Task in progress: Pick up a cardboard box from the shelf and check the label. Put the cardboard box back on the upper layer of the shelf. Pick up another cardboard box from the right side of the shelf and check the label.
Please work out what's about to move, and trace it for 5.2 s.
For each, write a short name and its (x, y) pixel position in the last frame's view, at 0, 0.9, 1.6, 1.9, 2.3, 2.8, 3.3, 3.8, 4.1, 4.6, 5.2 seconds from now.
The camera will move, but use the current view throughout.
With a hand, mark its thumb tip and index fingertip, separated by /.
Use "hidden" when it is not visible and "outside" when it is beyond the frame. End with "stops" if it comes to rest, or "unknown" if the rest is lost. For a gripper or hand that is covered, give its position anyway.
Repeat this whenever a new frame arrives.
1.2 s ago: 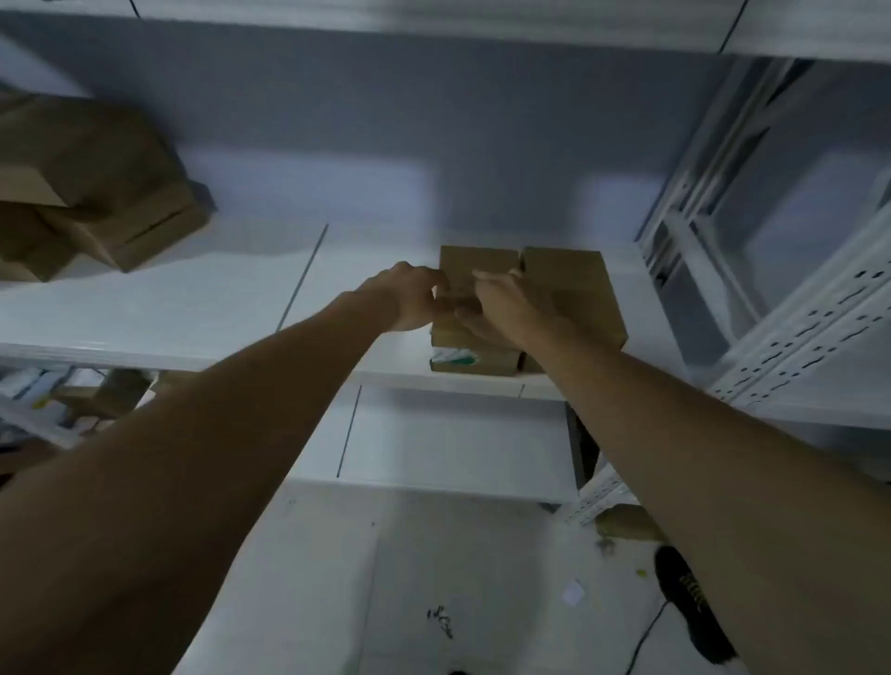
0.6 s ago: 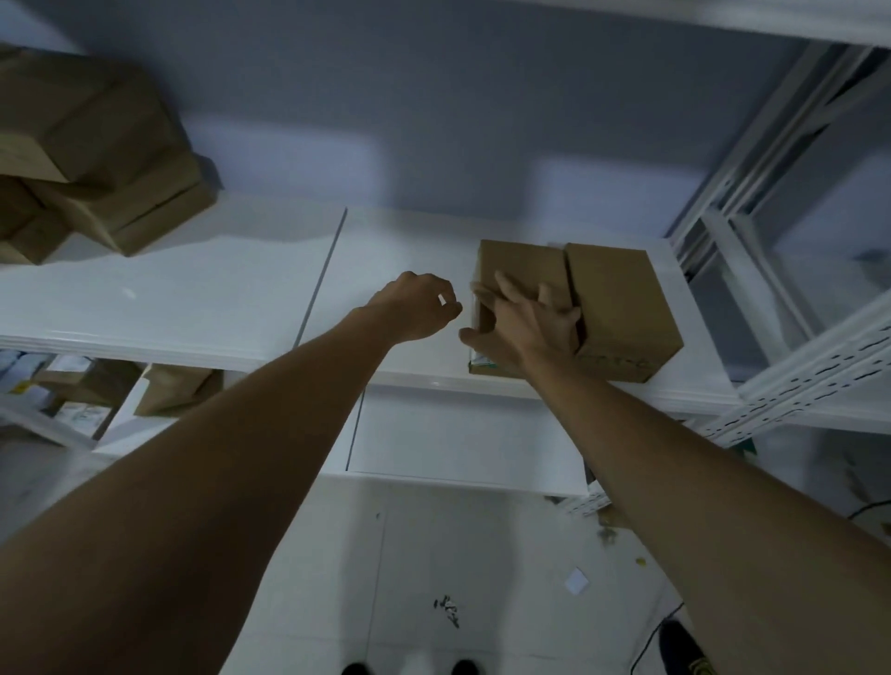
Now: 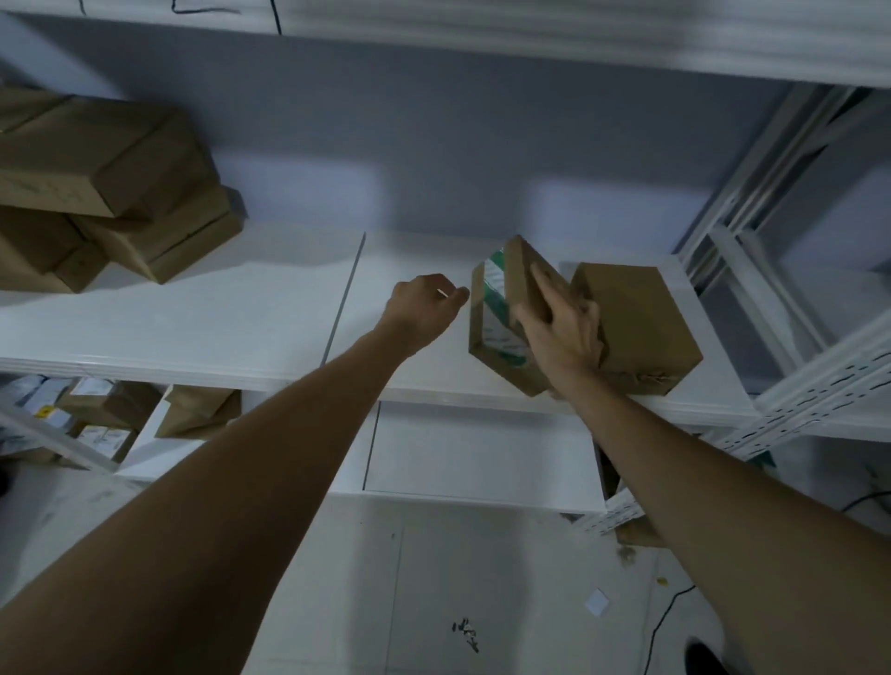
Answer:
cardboard box with green and white tape: (518, 315) (497, 285) (523, 234) (505, 270) outside outside hidden outside outside stops
left hand: (465, 286)/(453, 295) (456, 293)/(447, 289) (486, 290)/(434, 223) (471, 387)/(405, 276) unknown
right hand: (515, 300)/(536, 261) (507, 281)/(543, 279) (585, 327)/(574, 269) (594, 380)/(565, 296) (654, 125)/outside outside unknown

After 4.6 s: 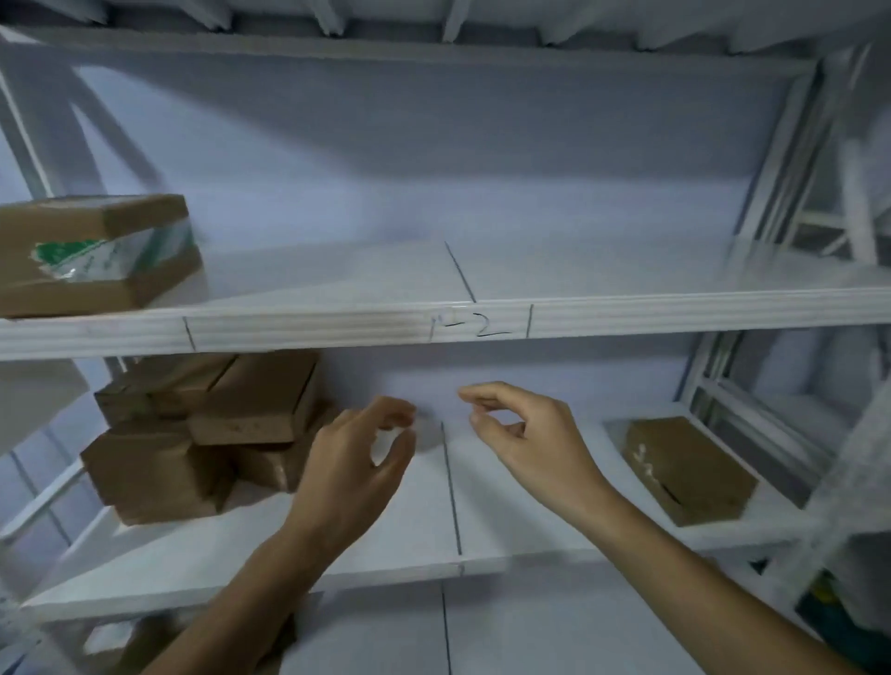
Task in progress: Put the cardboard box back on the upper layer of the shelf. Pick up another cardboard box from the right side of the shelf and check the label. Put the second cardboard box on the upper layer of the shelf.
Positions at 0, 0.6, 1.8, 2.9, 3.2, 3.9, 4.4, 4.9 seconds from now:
brown cardboard box with handwritten numbers: (688, 469) (688, 469) (673, 433) (743, 444) (760, 420) (646, 318) (480, 216) (443, 246)
left hand: (409, 431)/(413, 412) (800, 464)/(804, 450) (686, 452)/(660, 430) (863, 476)/(794, 431) outside/(832, 398) (780, 397)/(689, 298) (475, 240)/(442, 190) (431, 193)/(432, 215)
right hand: (478, 416)/(461, 394) (879, 460)/(847, 439) (764, 424)/(726, 432) outside/(890, 431) outside (835, 391)/(836, 294) (586, 258)/(572, 190) (498, 195)/(486, 213)

